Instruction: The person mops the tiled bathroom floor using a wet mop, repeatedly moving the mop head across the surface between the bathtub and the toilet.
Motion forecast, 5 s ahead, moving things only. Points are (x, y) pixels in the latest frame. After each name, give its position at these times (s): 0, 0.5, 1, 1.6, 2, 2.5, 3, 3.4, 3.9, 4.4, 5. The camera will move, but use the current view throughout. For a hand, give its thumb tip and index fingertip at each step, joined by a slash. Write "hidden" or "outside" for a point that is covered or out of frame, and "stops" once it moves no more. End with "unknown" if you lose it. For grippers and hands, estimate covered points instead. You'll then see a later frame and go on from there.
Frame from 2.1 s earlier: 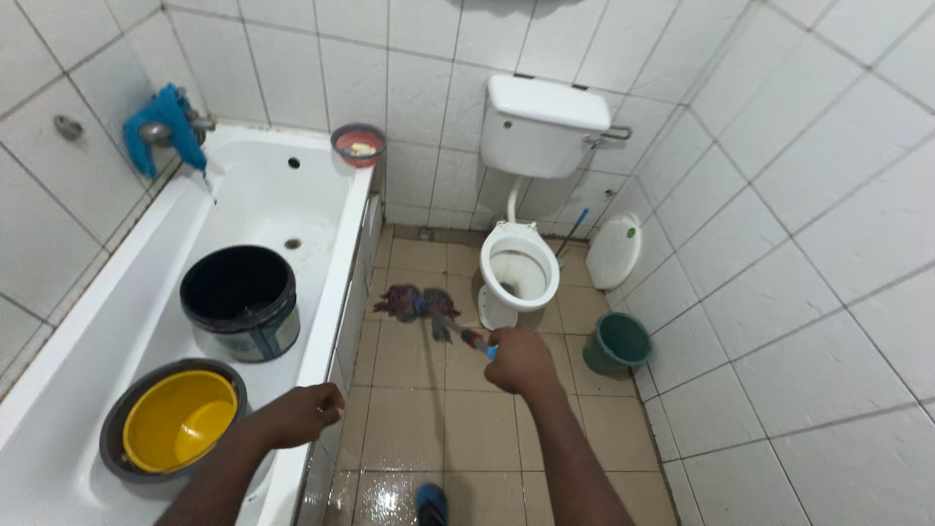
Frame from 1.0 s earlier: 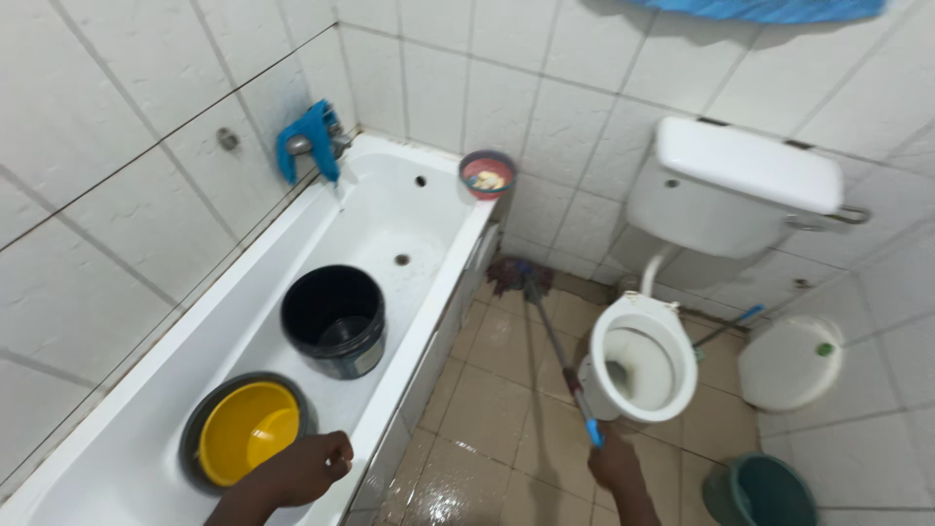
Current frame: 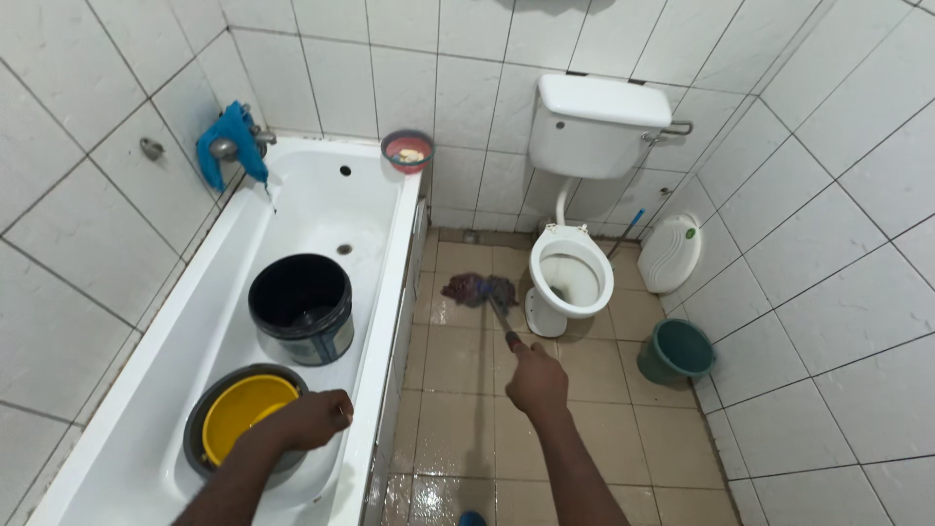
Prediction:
string mop with metal pole and blue grip: (495, 310) (496, 319) (506, 274) (504, 213) (531, 237) (526, 312) (496, 372) (522, 344) (615, 460) outside (631, 379)
left hand: (346, 420)/(345, 419) (374, 405)/(372, 404) (378, 367)/(375, 369) (355, 335)/(353, 337) (361, 351)/(357, 353) (400, 362)/(400, 361) (421, 425)/(419, 419) (370, 432)/(371, 426) (528, 505)/(522, 494) outside/(606, 523) (549, 434)/(539, 427)
right hand: (523, 379)/(520, 355) (539, 389)/(538, 373) (480, 327)/(482, 320) (479, 263)/(479, 258) (550, 324)/(551, 309) (579, 400)/(569, 377) (555, 440)/(542, 414) (554, 439)/(559, 414) outside outside (721, 446)/(720, 431)

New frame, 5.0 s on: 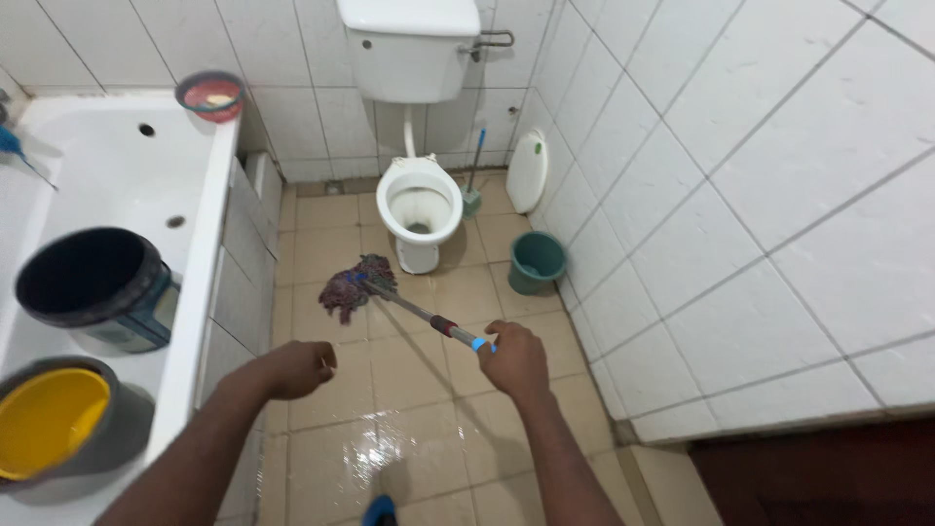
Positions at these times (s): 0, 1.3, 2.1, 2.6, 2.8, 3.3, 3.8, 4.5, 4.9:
string mop with metal pole and blue grip: (402, 302) (407, 235) (435, 239) (433, 252) (436, 282) (446, 383) (444, 431) (581, 501) (551, 442)
left hand: (332, 373)/(330, 369) (301, 313)/(298, 312) (354, 383)/(348, 383) (369, 408)/(362, 404) (329, 470)/(322, 463) outside outside outside outside
right hand: (487, 346)/(490, 333) (511, 239)/(512, 238) (525, 240)/(504, 237) (482, 265)/(486, 265) (520, 329)/(499, 309) (573, 405)/(544, 387) (541, 472)/(536, 458) (698, 520)/(679, 498) (641, 506)/(630, 487)

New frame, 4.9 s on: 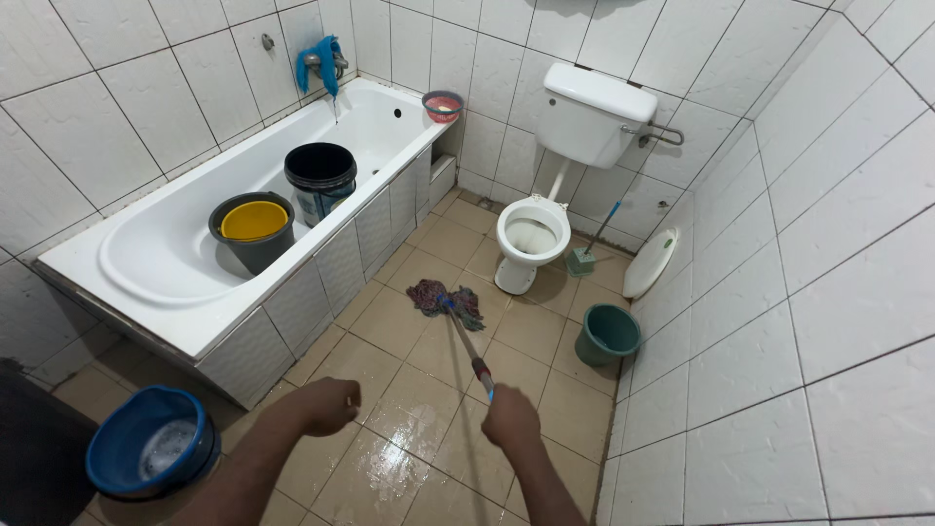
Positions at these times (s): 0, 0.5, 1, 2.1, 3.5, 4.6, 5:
string mop with metal pole and blue grip: (462, 333) (442, 362) (456, 329) (398, 282) (425, 250) (413, 228) (421, 234)
left hand: (354, 414)/(352, 408) (363, 424)/(363, 417) (342, 426)/(343, 420) (304, 327)/(309, 325) (319, 340)/(321, 339) (326, 307)/(327, 308) (305, 275)/(307, 276)
right hand: (495, 420)/(498, 407) (471, 434)/(475, 420) (482, 402)/(487, 391) (413, 350)/(421, 337) (444, 298)/(453, 289) (422, 272)/(430, 265) (426, 313)/(434, 309)

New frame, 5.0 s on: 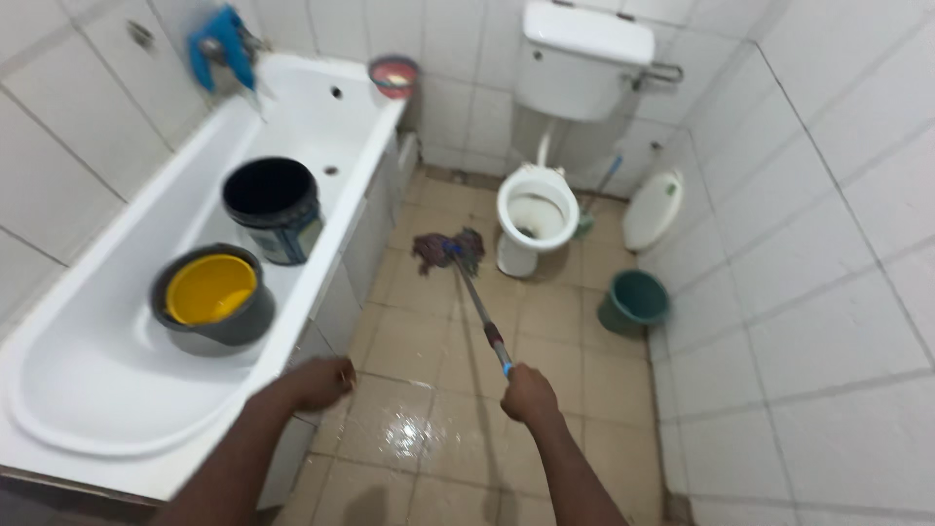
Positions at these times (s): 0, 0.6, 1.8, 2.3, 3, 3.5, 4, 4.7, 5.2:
string mop with metal pole and blue grip: (472, 292) (461, 260) (424, 156) (445, 132) (445, 189) (409, 200) (424, 210) (499, 378) (460, 322)
left hand: (350, 394)/(349, 389) (378, 338)/(377, 336) (361, 224)/(364, 225) (328, 202)/(328, 207) (359, 217)/(359, 218) (362, 240)/(364, 240) (357, 287)/(358, 288) (485, 437)/(487, 432) (384, 388)/(385, 383)
right hand: (513, 398)/(516, 386) (518, 319)/(515, 318) (449, 208)/(451, 203) (461, 180)/(465, 173) (496, 258)/(497, 248) (472, 230)/(483, 224) (426, 283)/(438, 266) (625, 490)/(624, 462) (498, 360)/(519, 350)

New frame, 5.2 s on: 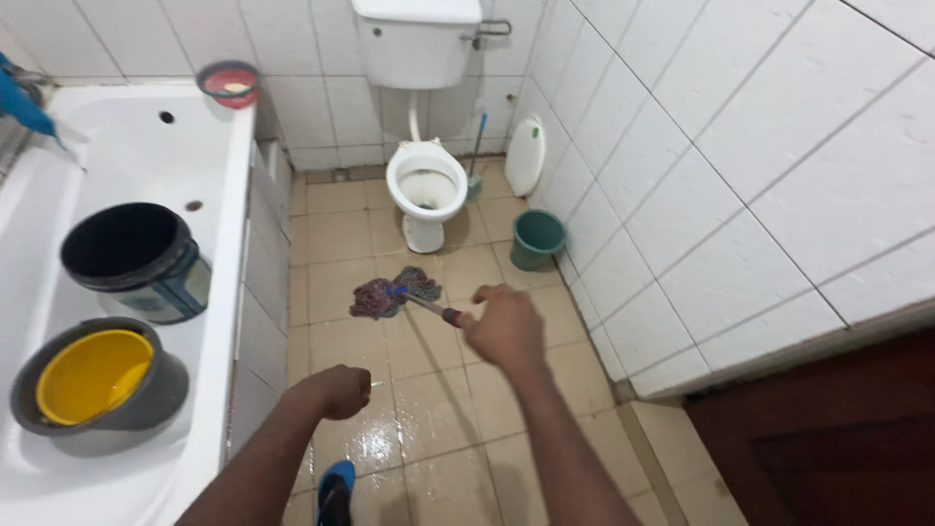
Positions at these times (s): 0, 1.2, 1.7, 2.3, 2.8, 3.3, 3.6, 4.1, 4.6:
string mop with metal pole and blue grip: (418, 301) (315, 240) (331, 194) (350, 128) (367, 152) (357, 202) (368, 262) (385, 310) (515, 368)
left hand: (363, 396)/(361, 392) (253, 340)/(255, 338) (229, 297)/(232, 299) (245, 240)/(246, 244) (242, 255)/(243, 260) (247, 310)/(247, 309) (271, 357)/(272, 353) (337, 395)/(335, 389) (435, 400)/(431, 395)
right hand: (464, 319)/(478, 305) (350, 281)/(360, 273) (355, 240)/(363, 237) (363, 167)/(370, 167) (386, 207)/(392, 202) (388, 248)/(396, 246) (446, 272)/(450, 278) (425, 344)/(426, 326) (653, 415)/(640, 398)

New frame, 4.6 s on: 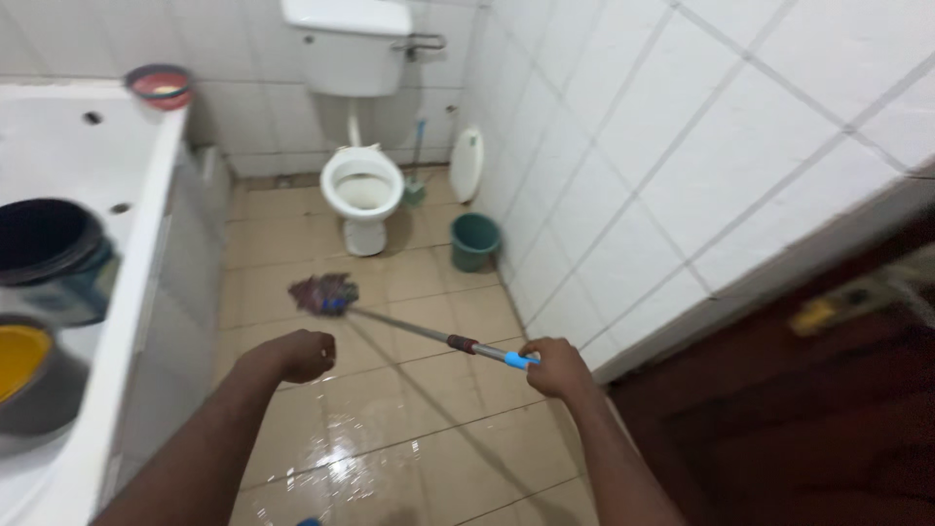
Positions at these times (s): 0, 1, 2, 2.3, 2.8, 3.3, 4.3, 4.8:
string mop with metal pole and blue grip: (408, 327) (503, 352) (444, 257) (423, 223) (425, 196) (437, 166) (435, 188) (418, 192)
left hand: (330, 360)/(329, 357) (451, 400)/(449, 393) (370, 315)/(369, 315) (343, 280)/(343, 280) (357, 257)/(356, 258) (371, 228)/(368, 231) (323, 262)/(321, 264) (325, 271)/(325, 272)
right hand: (532, 366)/(524, 353) (636, 365)/(618, 352) (463, 335)/(464, 320) (456, 286)/(457, 279) (452, 242)/(450, 236) (457, 206)/(455, 200) (470, 239)/(466, 232) (461, 219)/(467, 230)

